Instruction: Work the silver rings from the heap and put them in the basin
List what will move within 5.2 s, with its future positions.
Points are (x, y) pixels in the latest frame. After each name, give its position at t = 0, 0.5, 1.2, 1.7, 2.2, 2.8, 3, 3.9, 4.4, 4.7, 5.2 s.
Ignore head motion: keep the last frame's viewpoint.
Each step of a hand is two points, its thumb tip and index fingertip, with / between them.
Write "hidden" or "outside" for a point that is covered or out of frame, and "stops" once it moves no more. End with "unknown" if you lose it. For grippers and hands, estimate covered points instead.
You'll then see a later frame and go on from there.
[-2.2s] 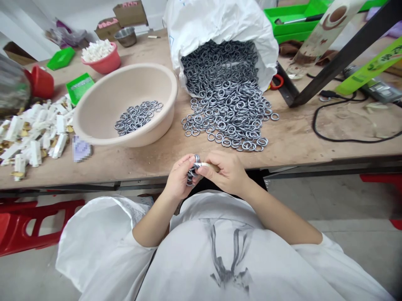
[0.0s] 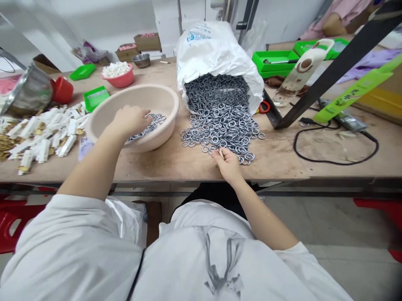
small knife with cream handle: (221, 154) (219, 156) (215, 155) (212, 156) (209, 164) (200, 170) (200, 171) (199, 156) (199, 156) (198, 162) (195, 170)
bunch of silver rings: hidden hidden hidden (200, 160) (200, 163) (194, 164) (195, 164) (182, 168) (182, 165) (188, 168) (188, 169)
left hand: (155, 116)/(150, 116) (194, 141)/(193, 135) (192, 142)/(193, 140) (199, 155)/(202, 166) (201, 160)/(201, 172) (195, 157)/(191, 172) (195, 158)/(191, 172) (185, 164)/(186, 162) (189, 163)/(189, 162) (192, 162)/(191, 174) (191, 165)/(188, 177)
right hand: (212, 151)/(220, 161) (211, 153)/(219, 163) (208, 155)/(215, 164) (202, 156)/(202, 162) (197, 169)/(197, 163) (194, 173)/(202, 177) (194, 173)/(204, 179) (199, 158)/(200, 155) (191, 157)/(193, 163) (189, 162)/(190, 162) (189, 172)/(197, 180)

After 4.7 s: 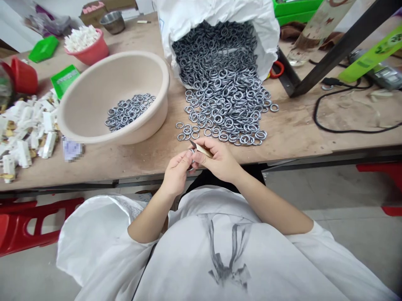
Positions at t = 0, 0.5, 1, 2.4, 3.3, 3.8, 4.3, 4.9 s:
small knife with cream handle: (202, 150) (199, 160) (211, 143) (198, 163) (196, 138) (200, 156) (205, 159) (200, 163)
left hand: (194, 151)/(195, 165) (194, 155)/(192, 169) (193, 159)/(196, 154) (190, 152)/(188, 164) (186, 155)/(186, 164) (190, 149)/(193, 158) (194, 155)/(194, 167) (193, 152)/(192, 167)
right hand: (190, 152)/(192, 150) (192, 163)/(202, 170) (207, 146)/(210, 143) (190, 168)/(204, 173) (194, 142)/(196, 137) (190, 157)/(193, 158) (194, 163)/(195, 153) (193, 166)/(204, 172)

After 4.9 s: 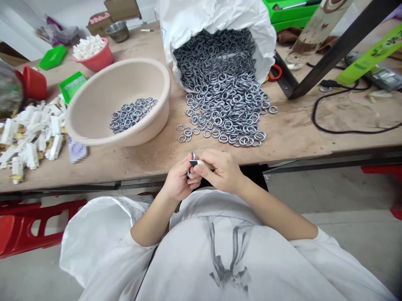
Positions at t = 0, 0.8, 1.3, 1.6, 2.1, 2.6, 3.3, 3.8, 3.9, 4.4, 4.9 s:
small knife with cream handle: (200, 163) (199, 132) (205, 142) (218, 135) (211, 142) (216, 147) (199, 159) (198, 161) (197, 160) (193, 141) (196, 138)
bunch of silver rings: (191, 166) (184, 167) (181, 156) (186, 152) (192, 145) (200, 162) (191, 160) (191, 157) (191, 157) (177, 162) (176, 163)
left hand: (194, 152)/(193, 168) (189, 159)/(195, 158) (194, 152)/(192, 154) (203, 149)/(202, 140) (207, 143)/(201, 148) (205, 149)/(207, 164) (191, 144)/(192, 160) (190, 145)/(190, 161) (190, 145)/(190, 161) (179, 152)/(180, 162) (175, 146)/(180, 152)
right hand: (194, 166)/(205, 172) (196, 135)/(200, 134) (205, 145)/(208, 144) (213, 139)/(214, 137) (206, 143)/(205, 142) (207, 149)/(201, 151) (190, 164)/(203, 167) (189, 164)/(204, 168) (187, 165)/(204, 169) (189, 142)/(194, 142) (184, 139)/(186, 147)

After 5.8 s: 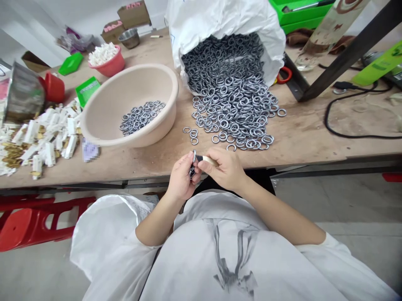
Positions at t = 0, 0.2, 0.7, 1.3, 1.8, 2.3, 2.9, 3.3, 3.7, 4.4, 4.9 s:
small knife with cream handle: (206, 159) (202, 162) (201, 143) (206, 145) (212, 147) (203, 158) (194, 134) (212, 146) (222, 141) (211, 153) (207, 163)
bunch of silver rings: (193, 166) (193, 166) (186, 168) (187, 168) (194, 168) (193, 168) (173, 168) (178, 163) (138, 101) hidden hidden
bunch of silver rings: hidden hidden hidden hidden hidden hidden hidden (198, 147) (206, 143) (202, 159) (199, 157)
left hand: (196, 151)/(194, 166) (195, 151)/(192, 165) (190, 156)/(191, 166) (193, 151)/(190, 160) (198, 151)/(196, 166) (199, 155)/(196, 169) (174, 152)/(172, 167) (180, 150)/(181, 155) (153, 98)/(142, 90) (202, 149)/(201, 164) (199, 147)/(198, 163)
right hand: (196, 161)/(206, 165) (193, 166)/(209, 171) (196, 144)/(201, 144) (200, 147)/(202, 153) (199, 152)/(204, 156) (199, 154)/(209, 164) (196, 135)/(197, 134) (200, 147)/(203, 149) (210, 142)/(212, 146) (205, 159)/(203, 152) (199, 166)/(211, 172)

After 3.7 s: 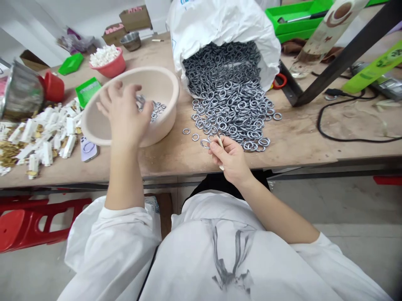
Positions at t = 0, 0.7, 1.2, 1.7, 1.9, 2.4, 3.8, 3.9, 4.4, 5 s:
small knife with cream handle: (220, 142) (210, 153) (206, 164) (200, 163) (209, 137) (199, 138) (205, 162) (205, 162) (189, 132) (203, 145)
bunch of silver rings: (205, 144) (201, 160) (199, 157) (193, 157) (191, 162) (182, 161) (196, 161) (197, 161) (181, 161) (188, 160)
silver ring: (186, 131) (186, 131) (186, 131) (186, 131) (186, 131) (186, 131) (186, 131) (186, 131) (192, 141) (202, 154)
left hand: (154, 99)/(144, 91) (201, 149)/(201, 164) (199, 147)/(197, 163) (192, 149)/(193, 165) (188, 151)/(191, 168) (180, 147)/(184, 150) (201, 158)/(191, 172) (202, 159)/(191, 173) (184, 159)/(187, 153) (199, 154)/(196, 158)
right hand: (210, 143)/(211, 147) (204, 158)/(203, 153) (199, 166)/(210, 172) (195, 161)/(207, 170) (200, 140)/(205, 148) (195, 142)/(195, 143) (199, 165)/(209, 173) (198, 166)/(210, 174) (187, 137)/(189, 133) (196, 148)/(206, 156)

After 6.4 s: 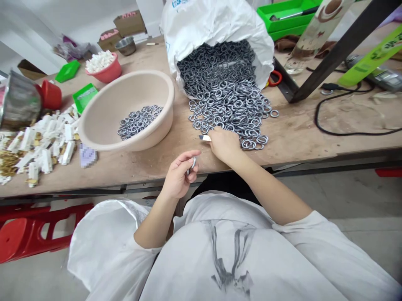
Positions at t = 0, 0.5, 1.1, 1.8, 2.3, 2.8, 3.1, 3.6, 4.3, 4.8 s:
small knife with cream handle: (205, 138) (209, 151) (204, 161) (225, 150) (217, 151) (207, 166) (217, 143) (219, 135) (218, 149) (212, 150)
bunch of silver rings: (192, 165) (199, 162) (195, 162) (193, 164) (204, 171) (199, 168) (200, 175) (184, 165) (196, 165) (205, 166)
left hand: (196, 159)/(198, 155) (199, 150)/(201, 157) (197, 152)/(195, 163) (197, 155)/(199, 160) (201, 152)/(210, 167) (202, 154)/(200, 167) (203, 161)/(200, 176) (185, 155)/(183, 167) (202, 158)/(200, 158) (209, 157)/(205, 167)
right hand: (208, 139)/(209, 139) (197, 154)/(201, 155) (196, 164)/(209, 168) (222, 153)/(226, 148) (206, 152)/(207, 160) (201, 168)/(213, 174) (211, 146)/(219, 155) (220, 138)/(219, 137) (209, 152)/(211, 158) (201, 154)/(203, 154)

